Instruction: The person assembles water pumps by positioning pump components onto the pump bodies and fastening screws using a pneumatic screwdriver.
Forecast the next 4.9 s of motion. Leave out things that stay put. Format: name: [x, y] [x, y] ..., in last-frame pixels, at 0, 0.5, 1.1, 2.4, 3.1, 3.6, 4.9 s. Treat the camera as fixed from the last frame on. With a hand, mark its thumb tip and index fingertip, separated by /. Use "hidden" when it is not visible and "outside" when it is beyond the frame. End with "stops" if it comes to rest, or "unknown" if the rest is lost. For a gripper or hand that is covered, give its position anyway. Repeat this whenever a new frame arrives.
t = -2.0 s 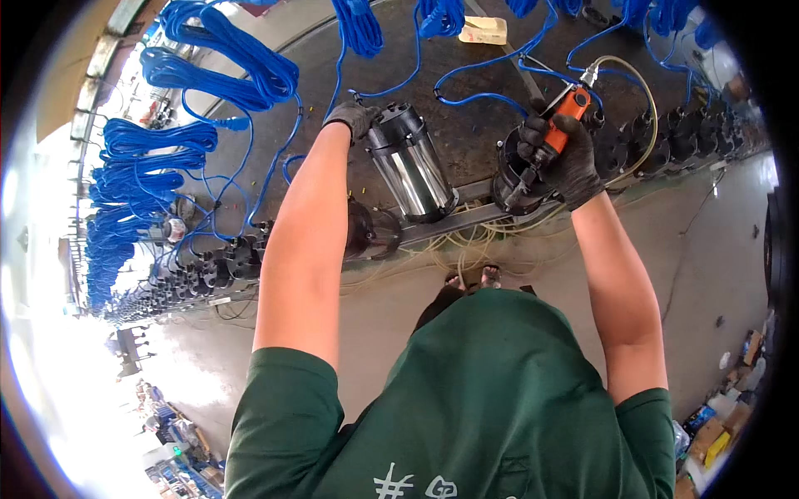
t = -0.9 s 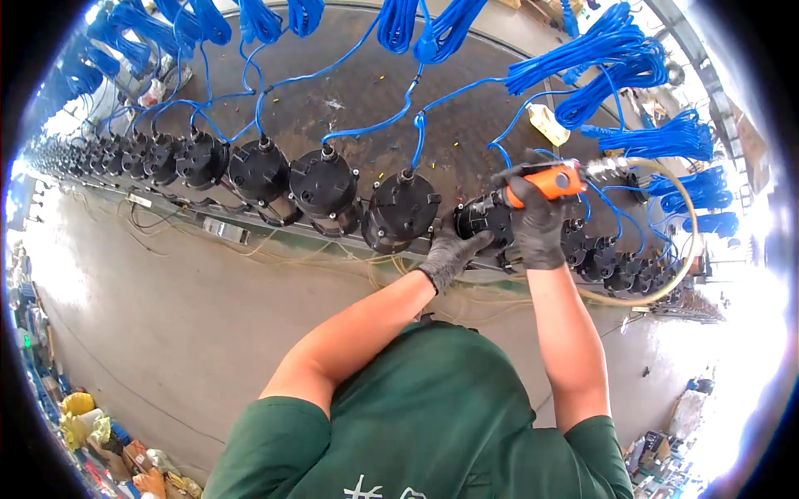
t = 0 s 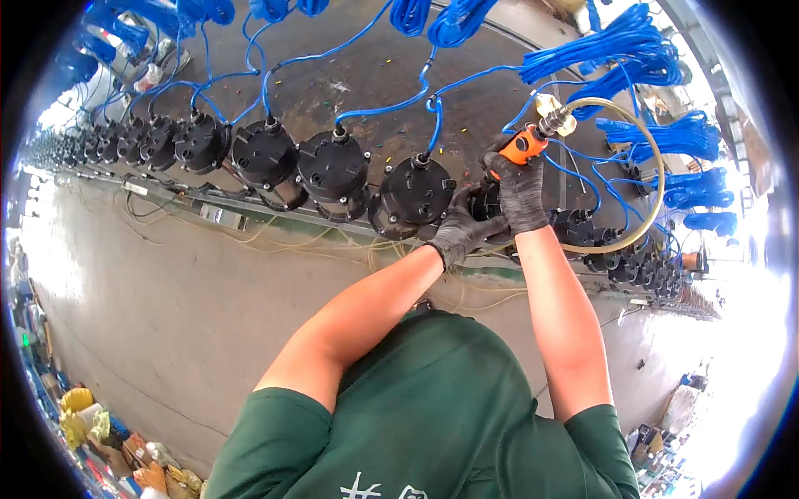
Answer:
orange pneumatic screwdriver: [521, 147] [559, 229] [490, 222] [608, 288] [633, 293] [637, 270] [616, 252]
black and steel water pump with blue cable: [488, 205] [495, 208] [469, 201] [478, 212] stops
left hand: [507, 225]/[481, 192] [493, 217]/[490, 207] [461, 214]/[471, 204] [483, 219]/[487, 184] [524, 295]/[530, 288] [529, 276]/[531, 272] [523, 290]/[526, 284]
right hand: [485, 159]/[499, 142] [526, 227]/[535, 199] [466, 229]/[484, 198] [602, 292]/[593, 267] [622, 294]/[628, 275] [619, 271]/[630, 246] [593, 253]/[596, 246]

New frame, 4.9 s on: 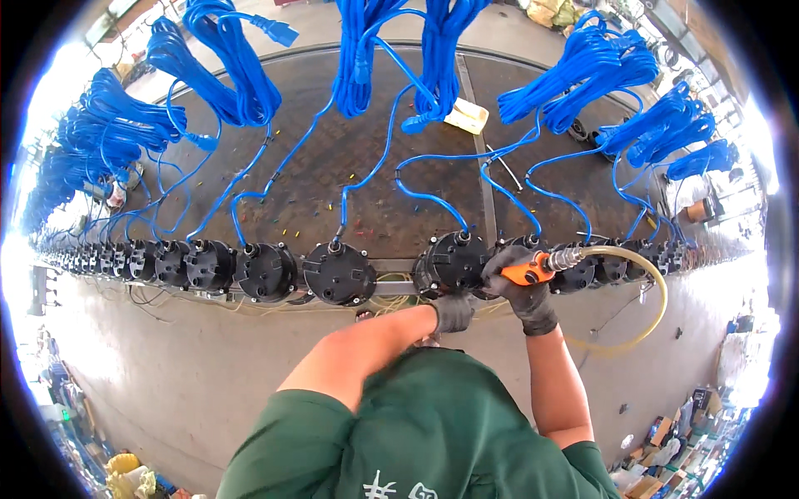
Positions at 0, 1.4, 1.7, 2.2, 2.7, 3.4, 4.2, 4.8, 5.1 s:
orange pneumatic screwdriver: [528, 271] [476, 214] [463, 231] [460, 222] [454, 205] [459, 196] [450, 201] stops
left hand: [461, 322]/[466, 314] [428, 273]/[429, 261] [428, 269]/[428, 261] [430, 270]/[428, 259] [434, 265]/[428, 241] [458, 265]/[452, 222] [421, 296]/[414, 287] stops
right hand: [491, 281]/[492, 271] [442, 225]/[450, 198] [425, 245]/[429, 227] [428, 241]/[429, 210] [420, 227]/[427, 212] [426, 224]/[432, 200] [425, 229]/[431, 205] [421, 230]/[422, 206] [420, 230]/[423, 206]

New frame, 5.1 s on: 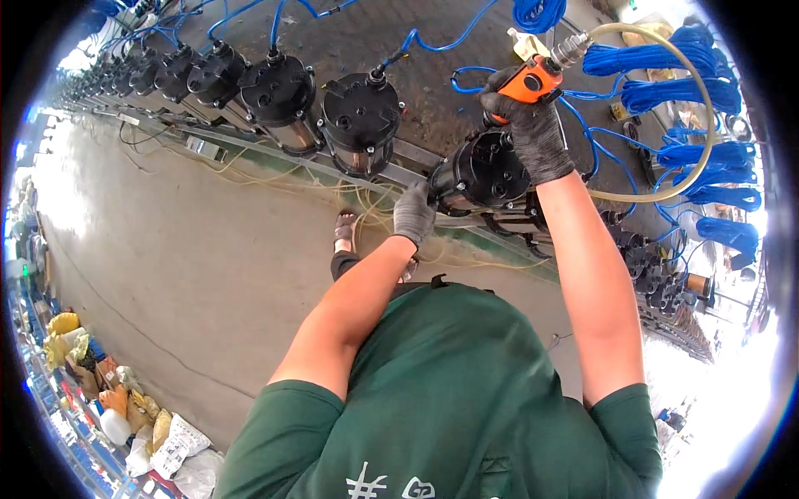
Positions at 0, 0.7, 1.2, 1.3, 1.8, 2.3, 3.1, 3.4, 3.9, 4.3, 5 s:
orange pneumatic screwdriver: [529, 84] [532, 163] [484, 160] [474, 160] [427, 145] [434, 133] [425, 133] [445, 144] [469, 150] [585, 184] [628, 196]
black and steel water pump with blue cable: [481, 173] [467, 182] [452, 168] [470, 161] [451, 157] [451, 154] [439, 155] [452, 163] [468, 163] [483, 170] [481, 160]
left hand: [431, 202]/[428, 190] [434, 199]/[430, 191] [447, 184]/[451, 160] [431, 165]/[446, 154] [403, 145]/[420, 140] [403, 144]/[417, 141] [403, 148]/[415, 141] [415, 155]/[426, 145] [436, 168]/[443, 152] [488, 205]/[497, 154] [479, 172]/[501, 140]
right hand: [481, 100]/[493, 81] [480, 175]/[489, 133] [462, 191]/[457, 153] [455, 192]/[442, 151] [416, 146]/[423, 115] [429, 144]/[445, 126] [415, 157]/[414, 130] [426, 161]/[426, 131] [445, 170]/[446, 141] [547, 190]/[556, 148] [604, 194]/[620, 169]

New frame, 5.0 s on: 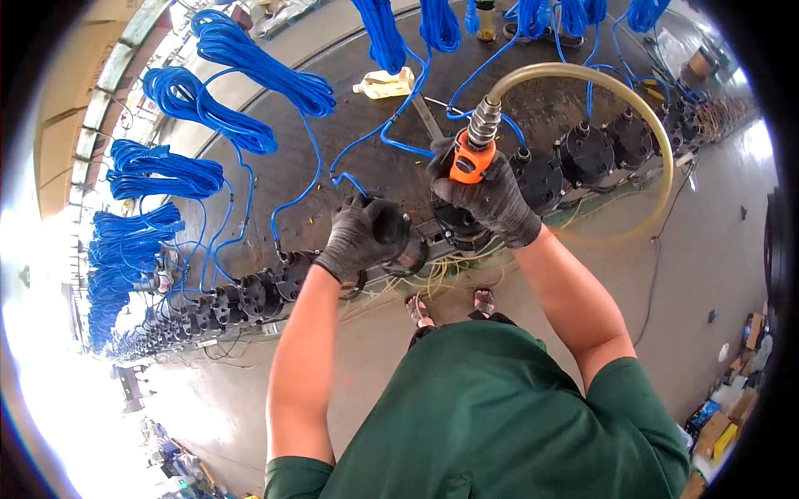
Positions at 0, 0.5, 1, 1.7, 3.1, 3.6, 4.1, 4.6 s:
orange pneumatic screwdriver: [471, 158] [483, 163] [460, 177] [370, 233] [346, 225] [348, 222] [350, 221] [354, 213]
black and steel water pump with blue cable: [388, 235] [377, 249] [381, 244] [387, 240] [382, 256] stops
left hand: [395, 243]/[389, 207] [381, 246]/[369, 226] [459, 243]/[466, 229] [452, 255]/[457, 246] [362, 232]/[354, 210] stops
right hand: [441, 191]/[440, 151] [449, 192]/[447, 153] [418, 223]/[414, 180] [360, 264]/[351, 242] [346, 259]/[338, 237] stops

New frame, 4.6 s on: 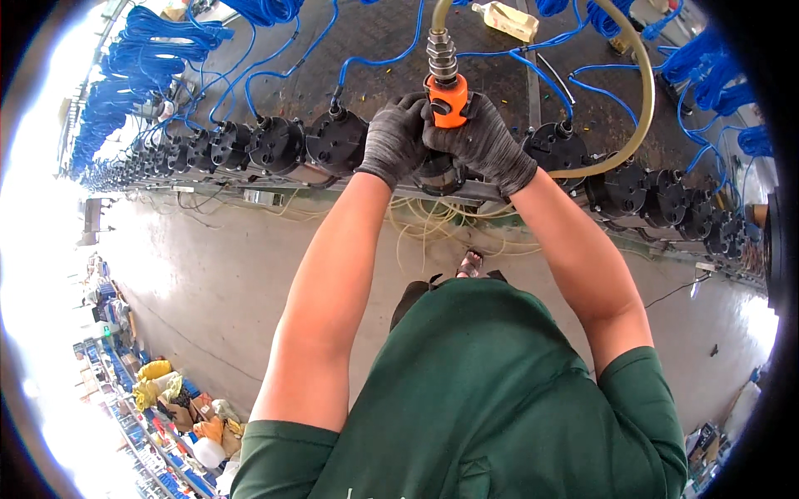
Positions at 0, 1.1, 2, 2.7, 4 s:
orange pneumatic screwdriver: [447, 101] [582, 127] [574, 124] [573, 130] [541, 144]
black and steel water pump with blue cable: [436, 163] [430, 142] [426, 118] [461, 157] [473, 157]
left hand: [426, 127]/[428, 103] [432, 107]/[420, 93] [429, 53]/[423, 64] [474, 123]/[453, 111] [491, 123]/[475, 117]
right hand: [417, 141]/[418, 115] [560, 134]/[544, 111] [550, 132]/[537, 110] [537, 131]/[538, 106] [494, 155]/[508, 136]

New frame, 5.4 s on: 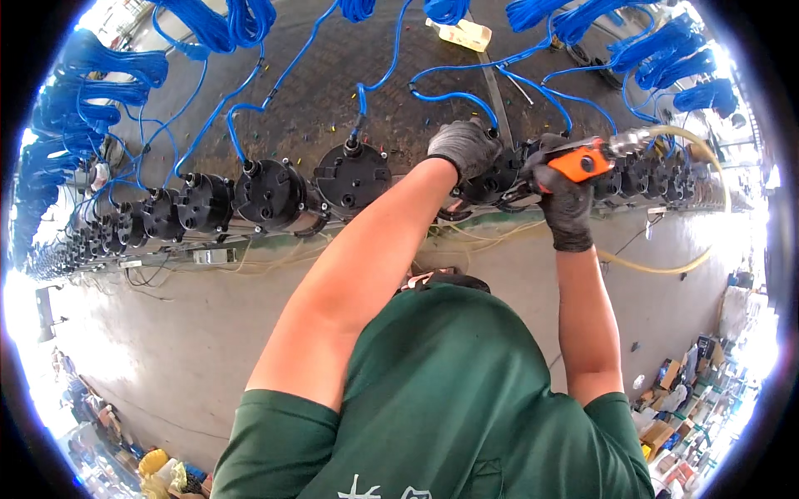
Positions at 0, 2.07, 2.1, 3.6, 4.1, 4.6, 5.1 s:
orange pneumatic screwdriver: [576, 163] [503, 99] [503, 96] [630, 169] [627, 169] [628, 164] [628, 163]
black and steel water pump with blue cable: [488, 176] [487, 172] [488, 171] [459, 165] [413, 158] [400, 157] [464, 169]
left hand: [502, 145]/[479, 133] [487, 170]/[461, 135] [484, 170]/[458, 136] [457, 137]/[443, 114] [392, 101]/[389, 101] [370, 97]/[369, 109] [477, 152]/[459, 133]
right hand: [541, 172]/[547, 142] [465, 118]/[474, 94] [464, 118]/[472, 94] [628, 163]/[614, 152] stops

